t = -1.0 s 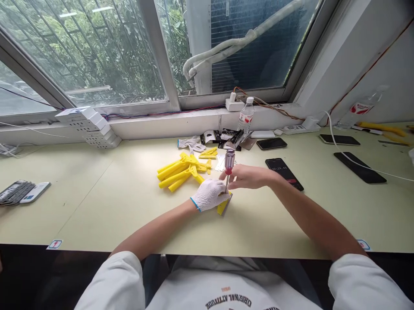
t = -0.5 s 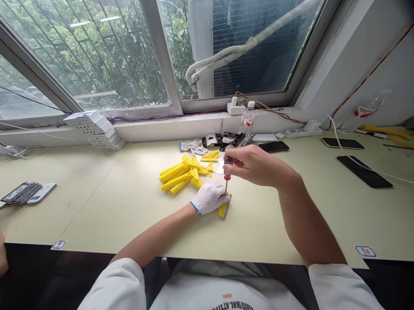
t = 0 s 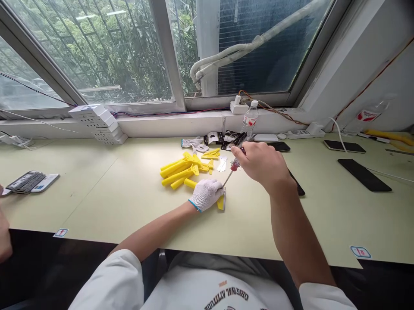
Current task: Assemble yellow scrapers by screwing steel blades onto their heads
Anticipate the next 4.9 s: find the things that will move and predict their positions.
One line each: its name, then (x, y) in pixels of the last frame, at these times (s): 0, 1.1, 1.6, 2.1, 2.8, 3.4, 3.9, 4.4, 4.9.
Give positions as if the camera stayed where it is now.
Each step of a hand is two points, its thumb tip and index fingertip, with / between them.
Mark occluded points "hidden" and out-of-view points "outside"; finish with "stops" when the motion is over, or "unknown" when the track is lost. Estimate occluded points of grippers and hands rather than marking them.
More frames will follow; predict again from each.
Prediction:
screwdriver with purple and red handle: (234, 166) (222, 168) (219, 164) (217, 166) (221, 164) (223, 169) (227, 166) (226, 166) (228, 161)
yellow scraper: (219, 199) (212, 192) (212, 192) (212, 192) (212, 192) (224, 197) (222, 187) (222, 190) (221, 191)
white knit glove with blue cuff: (195, 144) (197, 144) (200, 174) (261, 190) (269, 212) (276, 233) stops
steel scraper blade: (224, 201) (229, 197) (229, 197) (229, 197) (229, 197) (231, 201) (230, 190) (229, 193) (229, 194)
left hand: (224, 190)/(219, 192) (198, 143)/(196, 142) (212, 181)/(210, 188) (261, 202)/(264, 201) unknown
right hand: (233, 148)/(244, 160) (216, 156)/(225, 163) (210, 151)/(220, 158) (206, 155)/(217, 160) (210, 152)/(221, 158) (216, 156)/(228, 164) (222, 158)/(235, 160) (225, 158)/(225, 159) (225, 152)/(224, 154)

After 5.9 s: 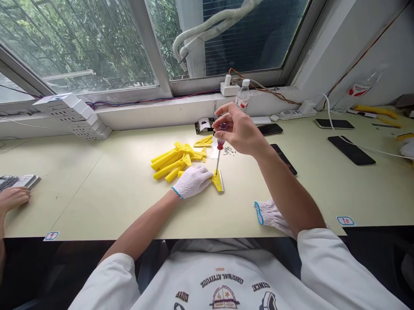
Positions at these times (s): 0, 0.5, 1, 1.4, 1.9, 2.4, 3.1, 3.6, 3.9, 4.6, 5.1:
right hand: (212, 135)/(213, 119) (216, 135)/(209, 127) (216, 138)/(216, 132) (214, 137)/(219, 136) (214, 138)/(223, 137) (214, 138)/(227, 137) (220, 136)/(218, 139) (222, 137)/(218, 139) (216, 134)/(223, 136) (220, 149)/(216, 144) (218, 147)/(214, 139)

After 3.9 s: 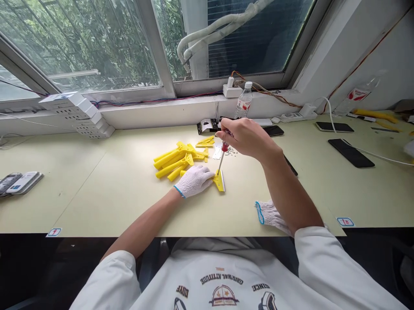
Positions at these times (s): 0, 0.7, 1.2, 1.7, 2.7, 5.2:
screwdriver with purple and red handle: (224, 148) (226, 153) (223, 150) (231, 141) (264, 130) (251, 152)
yellow scraper: (216, 179) (216, 180) (216, 179) (216, 179) (211, 179) (189, 162)
left hand: (212, 179)/(214, 177) (212, 180)/(214, 177) (212, 179)/(214, 177) (212, 181)/(214, 177) (230, 155)/(232, 156) (196, 162)/(201, 156)
right hand: (220, 134)/(226, 136) (224, 149)/(220, 144) (222, 147)/(218, 139) (228, 134)/(229, 126) (259, 120)/(260, 116) (216, 176)/(223, 169)

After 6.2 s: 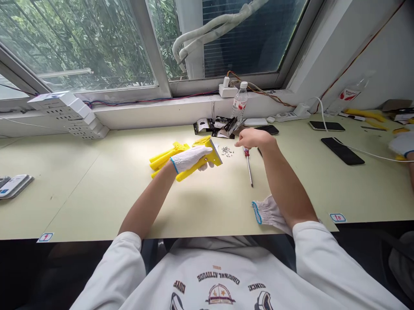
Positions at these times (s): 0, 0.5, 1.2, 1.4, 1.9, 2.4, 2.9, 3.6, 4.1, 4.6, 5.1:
screwdriver with purple and red handle: (247, 154) (243, 147) (222, 141) (221, 141) (221, 141) (220, 141) (221, 146) (223, 150) (224, 153) (221, 149) (219, 149)
yellow scraper: (201, 162) (211, 170) stops
steel scraper blade: (217, 152) (219, 174) stops
left hand: (212, 154)/(214, 164) (209, 170)/(218, 169) stops
right hand: (236, 146)/(242, 146) (238, 139)/(241, 141) (221, 135)/(220, 126) (220, 135)/(218, 126) (220, 136)/(222, 127) (220, 135)/(223, 127) (216, 126)/(232, 133) (215, 129)/(228, 141) (219, 145)/(215, 148) (222, 143)/(220, 136) (219, 138)/(213, 133)

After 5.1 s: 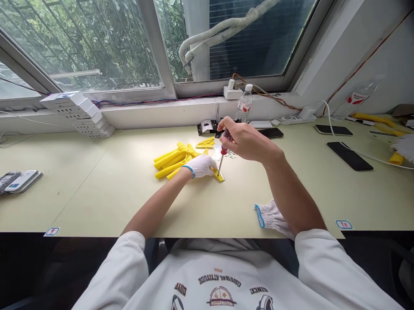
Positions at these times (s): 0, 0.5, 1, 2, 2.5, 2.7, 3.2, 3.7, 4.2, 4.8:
screwdriver with purple and red handle: (224, 151) (225, 150) (226, 152) (227, 159) (223, 152) (224, 149) (225, 149) (238, 143) (244, 150) (246, 161)
yellow scraper: (213, 171) (213, 172) (213, 171) (213, 171) (213, 172) (213, 171) (214, 171) (215, 171) (216, 175) (218, 181)
left hand: (211, 173)/(217, 171) (211, 173)/(217, 171) (211, 173)/(217, 172) (213, 174)/(217, 172) (211, 173)/(217, 171) (211, 173)/(217, 171) (211, 173)/(217, 171) (215, 174)/(218, 172) (215, 176)/(217, 178) (218, 179)/(217, 179)
right hand: (223, 139)/(218, 134) (219, 138)/(215, 140) (222, 137)/(224, 142) (219, 144)/(222, 144) (222, 147)/(218, 140) (221, 138)/(223, 136) (224, 143)/(223, 139) (238, 132)/(239, 128) (241, 139)/(248, 139) (242, 155)/(243, 150)

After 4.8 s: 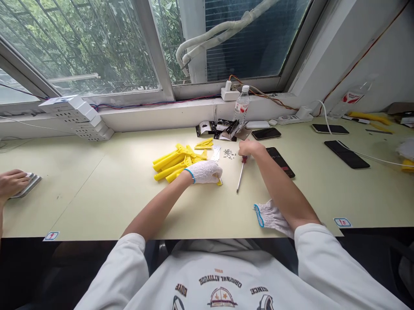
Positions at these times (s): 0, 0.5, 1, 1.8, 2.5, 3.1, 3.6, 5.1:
yellow scraper: (216, 179) (216, 179) (216, 179) (207, 172) (204, 171) (183, 180) stops
steel scraper blade: (221, 181) (221, 181) (221, 181) (219, 179) (218, 166) (218, 157) (216, 155) (218, 153)
yellow scraper clamp plate: hidden hidden (216, 179) (217, 180) (219, 181) (219, 187) (221, 185) hidden
left hand: (216, 180)/(216, 180) (219, 177)/(217, 178) (226, 158)/(230, 158) (201, 175)/(204, 170) (201, 176)/(201, 168) (215, 185)/(217, 183) (216, 184)/(212, 187) unknown
right hand: (240, 155)/(242, 151) (237, 152)/(240, 148) (238, 152)/(241, 150) (223, 182)/(227, 176) (219, 177)/(225, 176) (219, 154)/(224, 160) (217, 157)/(218, 158) (223, 156)/(225, 156)

